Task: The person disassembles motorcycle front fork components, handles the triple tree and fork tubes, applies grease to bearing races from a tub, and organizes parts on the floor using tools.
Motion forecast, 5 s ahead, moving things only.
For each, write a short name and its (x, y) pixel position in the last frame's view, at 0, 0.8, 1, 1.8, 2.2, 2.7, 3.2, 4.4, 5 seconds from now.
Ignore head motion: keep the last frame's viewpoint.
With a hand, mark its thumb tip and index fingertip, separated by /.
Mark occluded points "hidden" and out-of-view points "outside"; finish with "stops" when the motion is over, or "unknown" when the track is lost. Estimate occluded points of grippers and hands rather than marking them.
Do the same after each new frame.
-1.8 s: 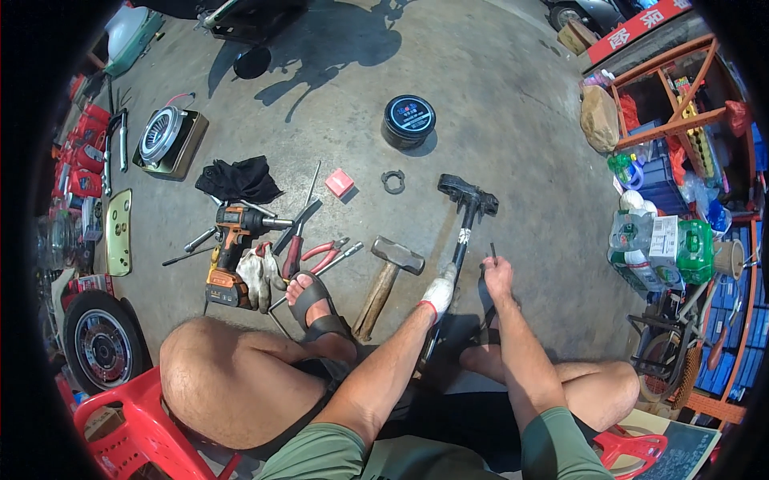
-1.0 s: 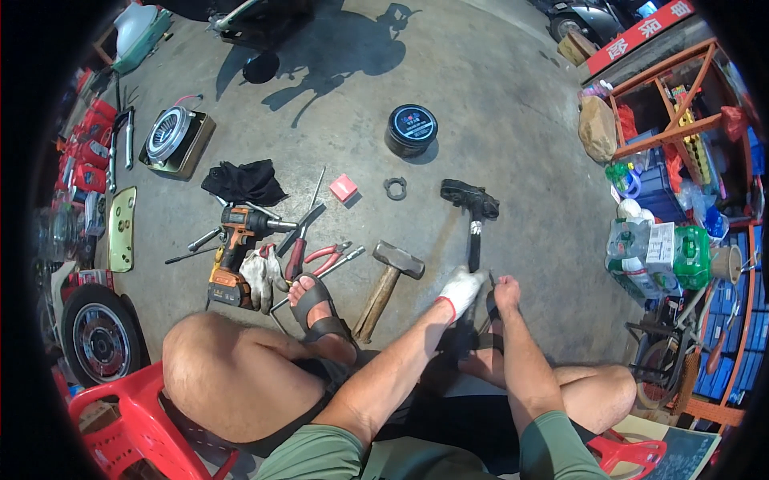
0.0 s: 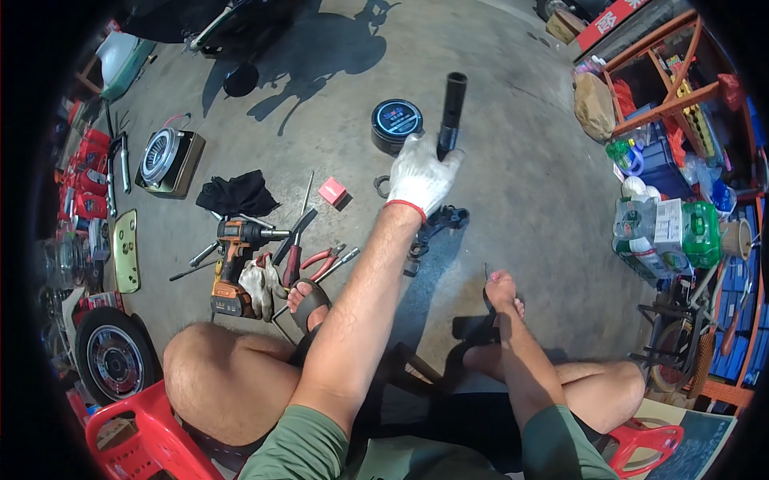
black steering stem with lower triple clamp: (442, 162) (460, 152) (477, 169) (468, 200) (468, 182) (443, 150) (379, 140) (391, 150) (389, 150)
black grease tub: (394, 131) (394, 131) (394, 131) (394, 131) (394, 131) (394, 131) (412, 134) (428, 139) (430, 142)
round grease tub lid: (396, 118) (396, 118) (396, 118) (396, 118) (396, 118) (396, 118) (413, 121) (423, 124) (427, 128)
left hand: (458, 154)/(439, 150) (480, 153)/(468, 141) (486, 168)/(473, 155) (494, 196)/(493, 182) (482, 179)/(479, 166) (459, 142)/(453, 134) (391, 130)/(385, 125) (405, 129)/(394, 134) (406, 131)/(398, 140)
right hand: (494, 279)/(495, 278) (492, 271)/(488, 265) (478, 268)/(473, 263) (596, 174)/(589, 165) (514, 134)/(514, 128) (399, 145)/(386, 103) (421, 153)/(402, 113) (431, 120)/(440, 113) (436, 122)/(441, 128)

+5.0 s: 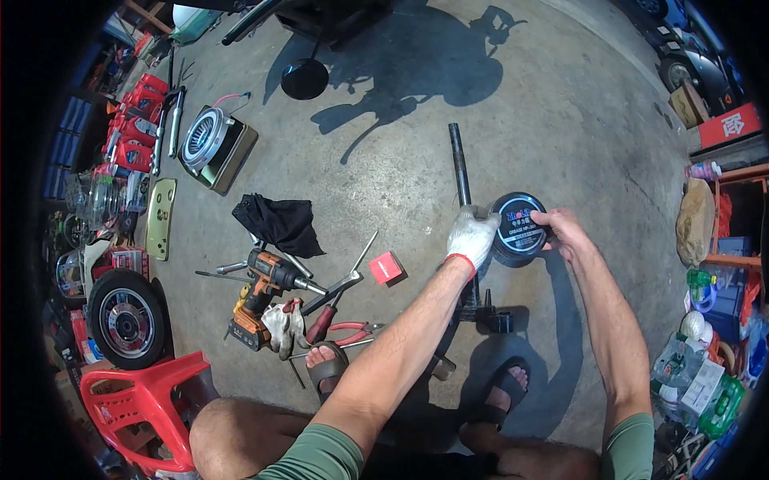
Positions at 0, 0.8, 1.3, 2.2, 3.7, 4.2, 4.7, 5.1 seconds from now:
black grease tub: (518, 235) (535, 252) (547, 297) (541, 293) (533, 294) (536, 281) (539, 282) (529, 267)
round grease tub lid: (521, 224) (544, 263) (546, 315) (536, 309) (529, 308) (533, 297) (530, 298) (541, 305)
left hand: (495, 216)/(482, 217) (525, 248)/(523, 238) (569, 260)/(556, 261) (546, 245)/(532, 245) (549, 241)/(537, 247) (550, 242)/(536, 244) (559, 249)/(540, 245) (533, 228)/(519, 231)
right hand: (534, 212)/(537, 220) (560, 253)/(570, 250) (567, 318)/(578, 312) (553, 308)/(568, 296) (545, 307)/(556, 293) (557, 299)/(568, 295) (558, 293)/(572, 283) (565, 309)/(578, 298)

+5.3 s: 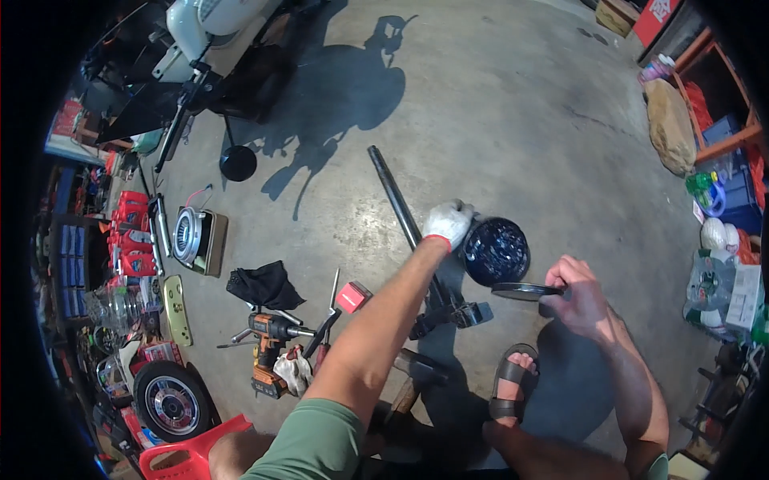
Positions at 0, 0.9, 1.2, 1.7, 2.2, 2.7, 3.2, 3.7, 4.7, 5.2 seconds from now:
black steering stem with lower triple clamp: (411, 233) (399, 247) (410, 261) (415, 312) (425, 333) (400, 347) (402, 348) (409, 355) (396, 342) (391, 341)
round grease tub lid: (526, 289) (576, 278) stops
left hand: (470, 207)/(462, 211) (414, 216)/(405, 218) (421, 225)/(417, 240) (448, 296)/(450, 285) (445, 292)/(449, 286) (393, 297)/(397, 292) (394, 297)/(397, 293) (414, 309)/(420, 297) (393, 335)/(387, 304) (417, 335)/(411, 319)
right hand: (548, 300)/(557, 285) (555, 298)/(550, 263) (527, 277)/(512, 244) (521, 261)/(511, 242) (521, 279)/(506, 262) (459, 334)/(453, 310) (455, 333)/(446, 307) (451, 349)/(449, 313) (440, 337)/(439, 285) (440, 337)/(438, 284)

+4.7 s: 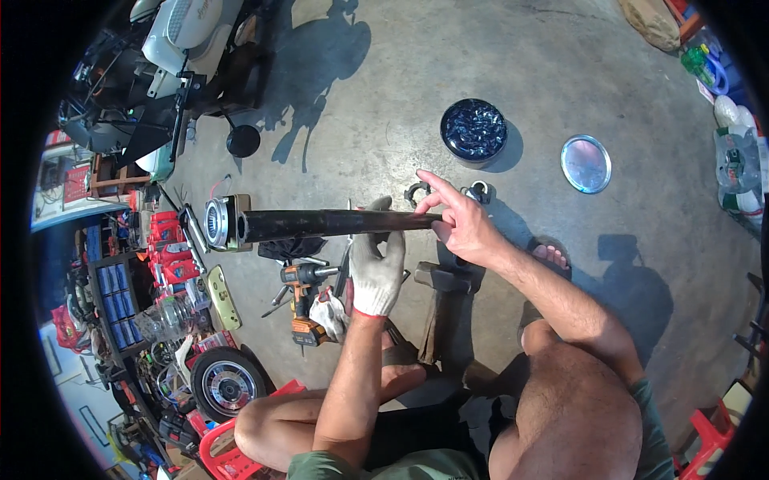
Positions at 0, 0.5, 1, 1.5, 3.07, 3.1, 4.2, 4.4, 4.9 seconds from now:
black steering stem with lower triple clamp: (375, 222) (371, 224) (375, 223) (370, 219) (365, 220) (363, 220) (389, 259) stops
left hand: (390, 235)/(378, 205) (420, 236)/(411, 222) (408, 227)/(402, 223) (416, 237)/(407, 222) (377, 240)/(365, 222) (379, 241)/(365, 219) (361, 242)/(376, 258) stops
right hand: (440, 229)/(421, 174) (440, 231)/(422, 175) (441, 230)/(424, 174) (440, 230)/(426, 173) (438, 232)/(427, 174) (437, 232)/(427, 174) (474, 264)/(472, 227) stops

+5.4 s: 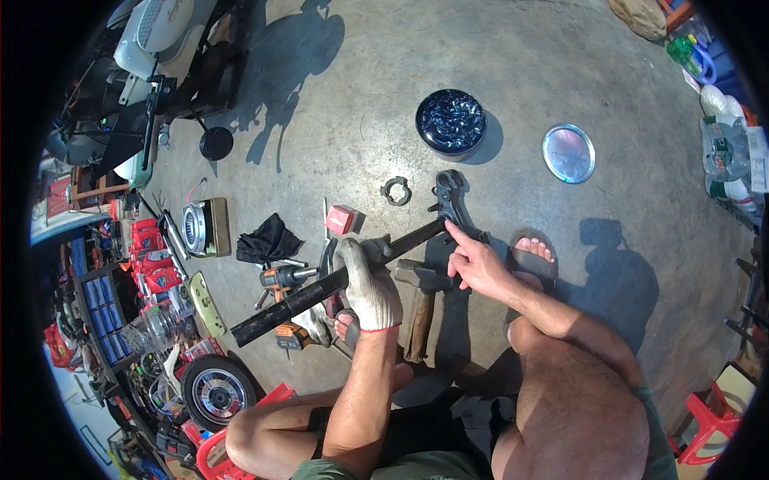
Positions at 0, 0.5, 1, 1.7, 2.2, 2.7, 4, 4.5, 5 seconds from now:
black steering stem with lower triple clamp: (368, 264) (394, 254) (428, 242) (422, 252) (420, 249) (421, 248) (418, 219) (364, 214) (359, 215)
left hand: (348, 242)/(363, 257) (422, 243)/(418, 229) (470, 244)/(469, 228) (466, 250)/(461, 233) (460, 259)/(453, 245) (449, 246)/(437, 231) (446, 227)/(439, 210) (381, 207)/(372, 201) (394, 225)/(387, 207)
right hand: (458, 259)/(450, 222) (455, 260)/(461, 223) (466, 237)/(461, 233) (459, 234)/(450, 228) (468, 246)/(467, 218) (466, 255)/(466, 219) (457, 257)/(455, 224) (446, 253)/(433, 220) (447, 265)/(436, 221)

